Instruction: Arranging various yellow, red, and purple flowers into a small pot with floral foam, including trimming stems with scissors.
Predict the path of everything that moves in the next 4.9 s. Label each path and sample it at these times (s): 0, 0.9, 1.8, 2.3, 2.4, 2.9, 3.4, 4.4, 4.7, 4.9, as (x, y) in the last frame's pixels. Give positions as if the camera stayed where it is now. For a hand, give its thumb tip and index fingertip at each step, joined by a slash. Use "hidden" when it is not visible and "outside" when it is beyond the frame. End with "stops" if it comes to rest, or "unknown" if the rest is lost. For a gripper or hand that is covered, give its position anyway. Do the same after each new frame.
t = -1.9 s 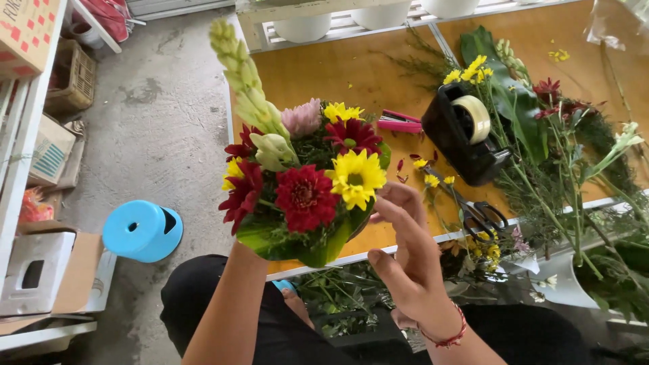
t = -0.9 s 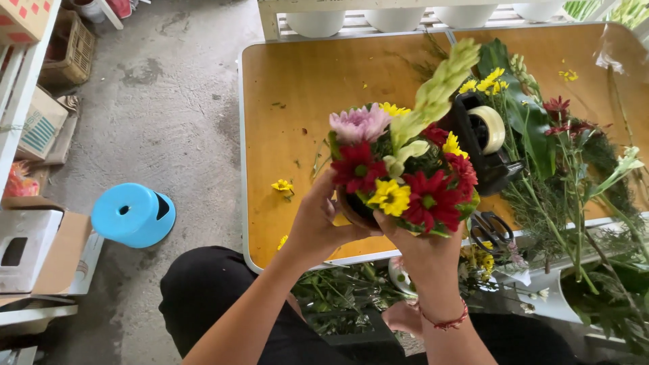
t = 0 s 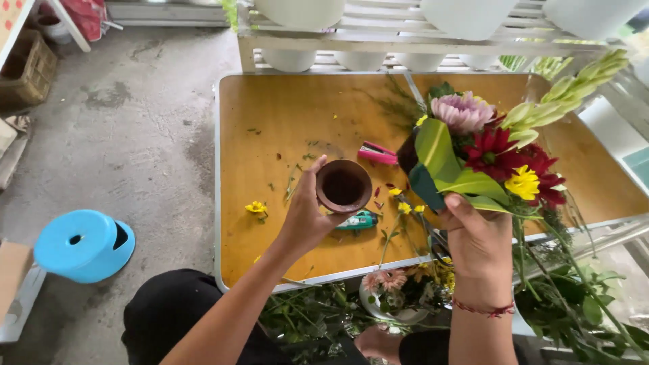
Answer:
flower arrangement in floral foam: (482, 162) (568, 204) (510, 196) (525, 187) (516, 193) (419, 240) (399, 238) (404, 179) (404, 170) (402, 170)
small brown pot: (344, 186) (349, 177) (349, 181) (366, 175) stops
pale green tuberose stem: (563, 96) (639, 187) (593, 154) (591, 150) (595, 156) (437, 254) (418, 235) (423, 116) (430, 108) (427, 111)
left hand: (353, 212)/(324, 157) (344, 203)/(336, 161) (346, 206)/(329, 161) (358, 184)/(354, 153) (375, 194)/(372, 164) (393, 251)/(395, 208) (373, 243)/(378, 221) (374, 208)/(378, 190) (381, 205)/(378, 183) (385, 208)/(376, 181)
right hand: (450, 205)/(472, 181) (528, 233)/(540, 219) (485, 231)/(488, 199) (495, 225)/(474, 214) (494, 226)/(480, 206) (440, 226)/(457, 195) (414, 231)/(424, 206) (408, 228)/(409, 214) (405, 209)/(400, 193) (404, 214)/(403, 197)

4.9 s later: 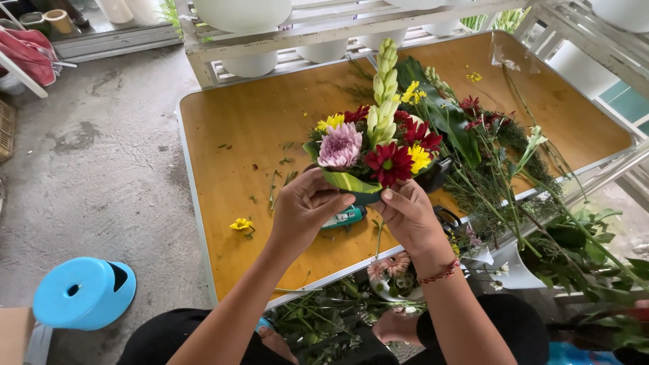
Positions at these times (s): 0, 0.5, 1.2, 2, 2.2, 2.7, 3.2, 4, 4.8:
flower arrangement in floral foam: (372, 157) (370, 157) (397, 157) (384, 174) (364, 163) (356, 161) (357, 182) (326, 157) (325, 171)
pale green tuberose stem: (384, 93) (399, 102) (435, 99) (408, 109) (392, 97) (388, 121) (368, 159) (333, 114) (336, 144)
left hand: (358, 201)/(345, 176) (364, 204)/(332, 177) (375, 215)/(348, 183) (377, 230)/(362, 190) (366, 212)/(335, 180) (352, 204)/(321, 174) (350, 204)/(317, 168) (317, 191)/(303, 172) (281, 173)/(287, 165)
right hand: (386, 199)/(382, 183) (364, 211)/(371, 184) (372, 204)/(373, 168) (391, 222)/(396, 197) (385, 222)/(393, 193) (358, 204)/(375, 174) (397, 225)/(400, 202) (335, 187)/(338, 168) (341, 204)/(344, 175)

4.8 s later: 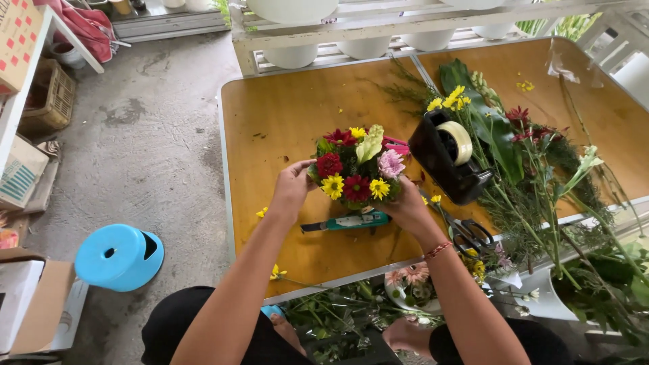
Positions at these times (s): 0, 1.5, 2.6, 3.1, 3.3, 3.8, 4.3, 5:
left hand: (312, 167)/(319, 160) (319, 147)/(326, 149) (322, 157)/(332, 161) (326, 160)/(334, 173) (327, 161)/(333, 174) (325, 163)/(330, 178) (334, 181)/(326, 166) (344, 176)/(334, 162)
right hand: (368, 206)/(375, 177) (362, 177)/(353, 182) (372, 184)/(373, 188) (372, 185)/(371, 189) (372, 185)/(372, 189) (371, 183)/(367, 187) (413, 173)/(393, 160) (407, 274)/(409, 261)

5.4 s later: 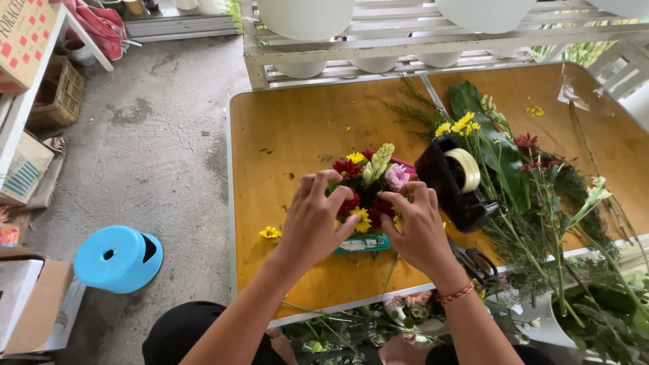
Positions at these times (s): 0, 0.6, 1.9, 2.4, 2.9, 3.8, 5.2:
pale green tuberose stem: (378, 163) (378, 163) (378, 163) (378, 163) (378, 163) (373, 183) (366, 182)
left hand: (355, 216)/(349, 199) (344, 208)/(347, 192) (337, 189)/(335, 184) (349, 209)/(346, 181) (350, 198)/(346, 176) (348, 206)/(348, 183) (348, 208)/(347, 184)
right hand: (385, 219)/(383, 197) (380, 209)/(384, 204) (444, 270)/(452, 258) (446, 266)/(455, 260) (444, 260)/(456, 253) (369, 195)/(369, 176) (370, 192)/(369, 178)

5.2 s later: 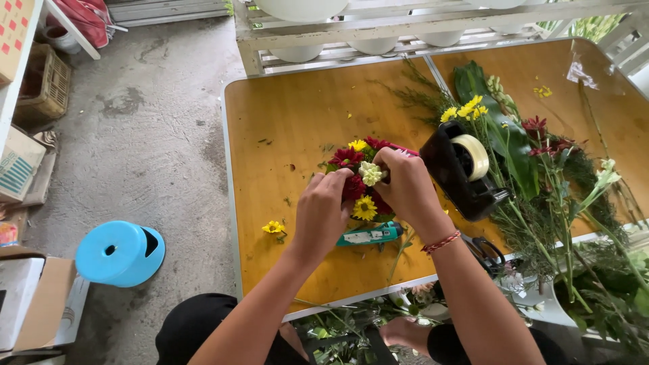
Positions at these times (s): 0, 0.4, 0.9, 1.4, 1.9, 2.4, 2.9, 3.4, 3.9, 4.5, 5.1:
pale green tuberose stem: (371, 173) (370, 169) (376, 178) (391, 167) (377, 165) (379, 160) (378, 164) (378, 164) (374, 172) (370, 170) (376, 174)
left hand: (353, 200)/(351, 175) (351, 201)/(351, 174) (366, 196)/(360, 170) (388, 176)/(379, 166) (380, 176)/(361, 152) (328, 191)/(339, 181) (344, 191)/(344, 184) (346, 196)/(345, 185) (346, 191)/(345, 186) (338, 187)/(343, 183) (327, 177)/(323, 166)
right hand: (375, 183)/(374, 168) (375, 181)/(374, 164) (503, 188)/(515, 182) (446, 281)/(446, 271) (376, 181)/(385, 168) (377, 175)/(391, 167) (375, 177)/(388, 171) (374, 178)/(387, 168) (377, 181)/(375, 173) (378, 183)/(373, 169) (461, 254)/(460, 250)

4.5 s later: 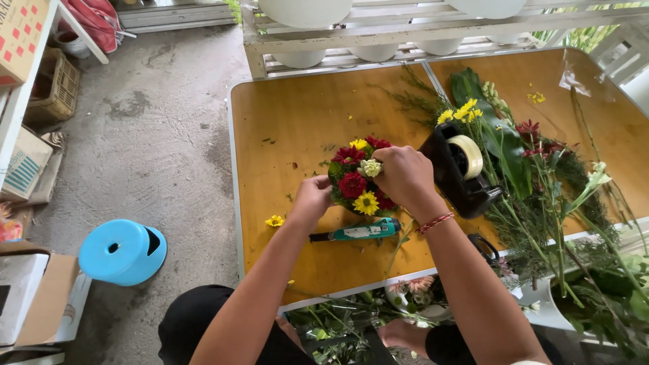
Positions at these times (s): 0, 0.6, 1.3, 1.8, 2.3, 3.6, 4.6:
pale green tuberose stem: (370, 167) (376, 170) (378, 162) (387, 150) (385, 156) (374, 161) (382, 151)
left hand: (340, 183)/(344, 180) (330, 171)/(326, 162) (338, 180)/(340, 181) (336, 186)/(339, 186) (336, 185)/(337, 186) (344, 190)/(347, 186) (342, 191)/(347, 191)
right hand: (378, 179)/(373, 166) (457, 247)/(456, 243) (375, 175)/(380, 163) (381, 163)/(394, 163) (376, 169)/(389, 159) (377, 174)/(382, 162) (384, 164)/(391, 157)

